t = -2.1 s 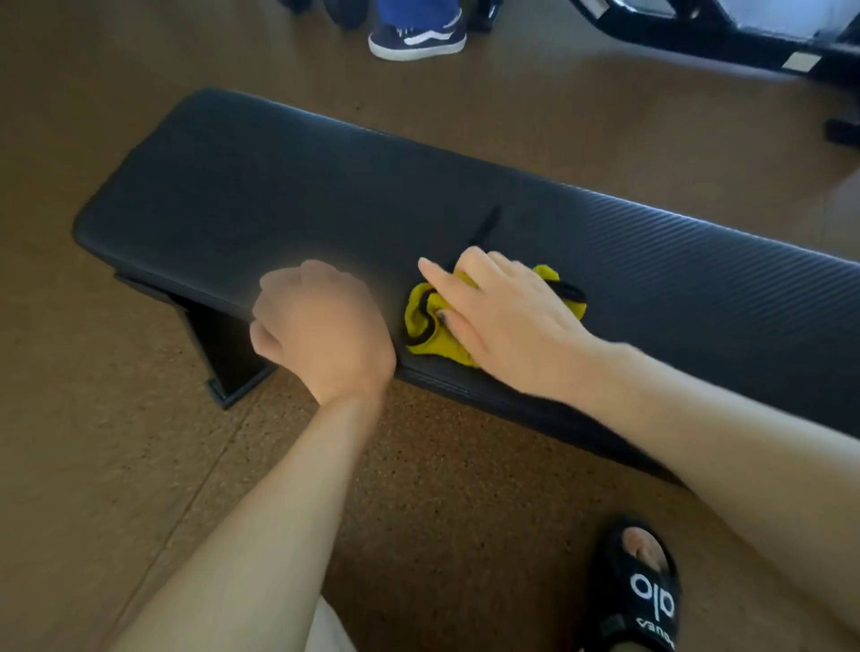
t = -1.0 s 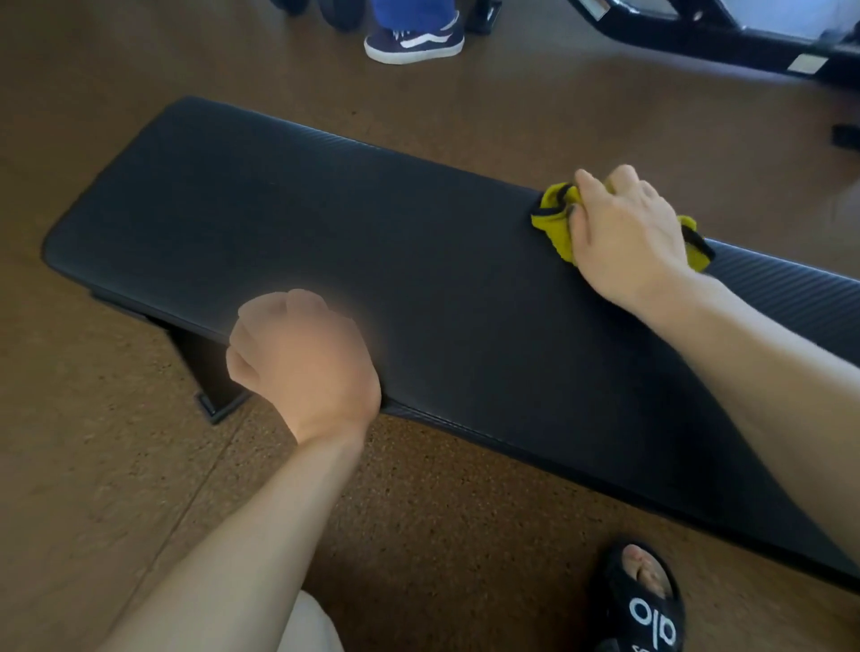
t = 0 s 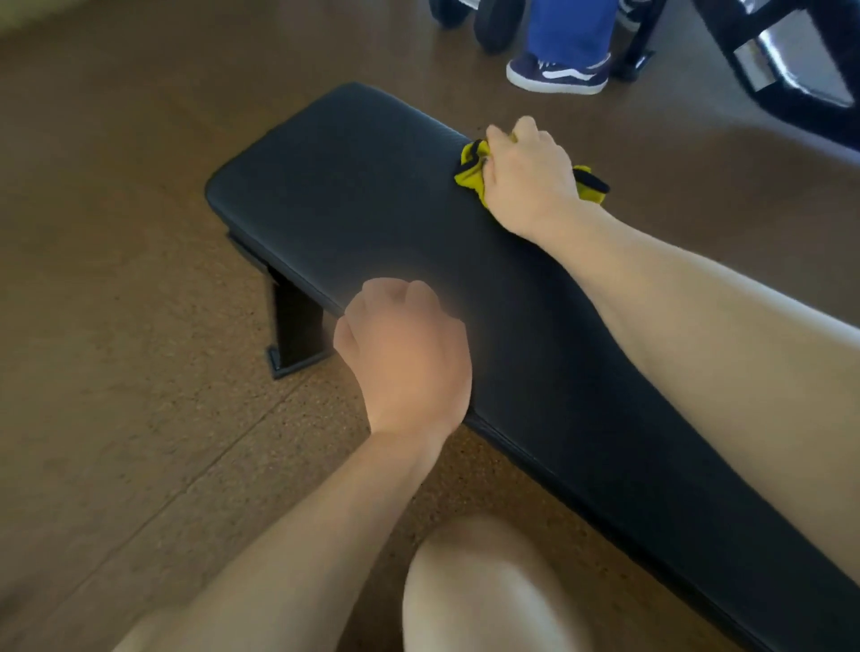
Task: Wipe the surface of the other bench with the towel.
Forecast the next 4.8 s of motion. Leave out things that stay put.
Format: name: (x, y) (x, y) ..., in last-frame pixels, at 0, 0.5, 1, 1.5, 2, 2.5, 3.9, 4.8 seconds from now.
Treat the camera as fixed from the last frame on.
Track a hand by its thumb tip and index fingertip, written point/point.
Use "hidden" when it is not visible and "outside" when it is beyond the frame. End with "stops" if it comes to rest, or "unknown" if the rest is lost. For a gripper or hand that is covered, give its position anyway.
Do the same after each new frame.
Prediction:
yellow towel with black trim: (504, 175) (458, 182) (471, 245) (349, 220) (326, 273) (271, 237) (279, 147) (374, 110)
left hand: (432, 309)/(435, 318) (434, 313)/(432, 318) (324, 260)/(281, 235) (286, 263)/(285, 235) (227, 217)/(250, 194) (209, 243)/(223, 218) (246, 213)/(208, 215) (243, 213)/(204, 214)
right hand: (489, 156)/(498, 128) (437, 166)/(431, 125) (451, 237)/(436, 195) (327, 210)/(315, 168) (302, 271)/(291, 226) (254, 237)/(231, 193) (258, 135)/(264, 123) (367, 92)/(374, 82)

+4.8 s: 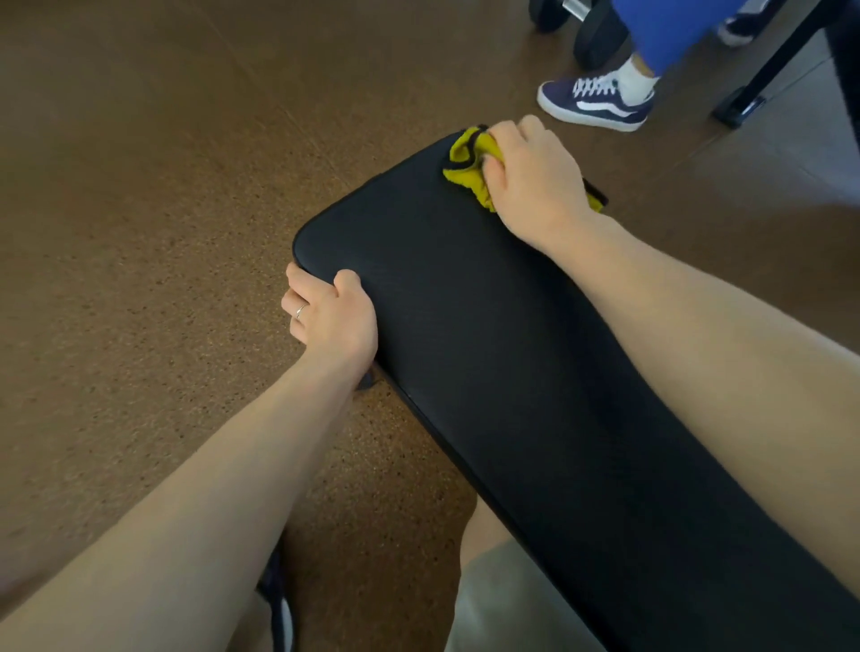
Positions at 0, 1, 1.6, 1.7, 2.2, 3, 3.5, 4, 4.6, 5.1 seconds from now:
yellow towel with black trim: (490, 169) (519, 172) (450, 378) (411, 337) (386, 333) (551, 191) (541, 190) (405, 166) (309, 248) (481, 145)
left hand: (333, 278)/(287, 264) (335, 270)/(293, 264) (287, 266)/(342, 273) (285, 265)/(346, 273) (291, 257)/(357, 274) (314, 259)/(290, 265) (313, 260)/(291, 265) (308, 231)/(331, 259) (260, 278)/(327, 271) (318, 284)/(371, 280)
right hand: (490, 153)/(496, 137) (513, 147)/(532, 145) (411, 404)/(405, 357) (367, 356)/(360, 323) (358, 349)/(351, 314) (541, 172)/(564, 161) (531, 164)/(556, 151) (351, 170)/(366, 162) (276, 258)/(279, 255) (491, 133)/(501, 120)

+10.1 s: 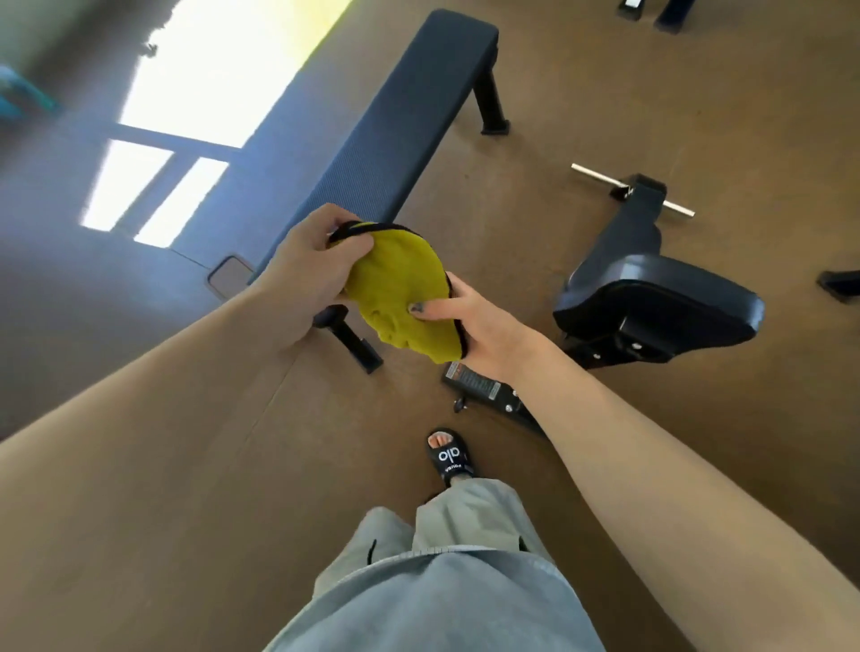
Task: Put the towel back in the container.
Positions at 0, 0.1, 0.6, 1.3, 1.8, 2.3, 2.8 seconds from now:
yellow towel with black trim: (400, 289) (369, 273) (163, 245) (70, 173) (68, 167) (133, 248) (231, 275)
left hand: (374, 232)/(375, 227) (330, 218)/(328, 214) (114, 228)/(122, 201) (23, 138)/(46, 133) (35, 147)/(44, 140) (116, 230)/(118, 232) (210, 273)/(220, 268)
right hand: (405, 310)/(405, 278) (382, 285)/(377, 268) (201, 243)/(204, 250) (113, 187)/(111, 192) (93, 181)/(110, 170) (137, 256)/(155, 253) (231, 283)/(256, 274)

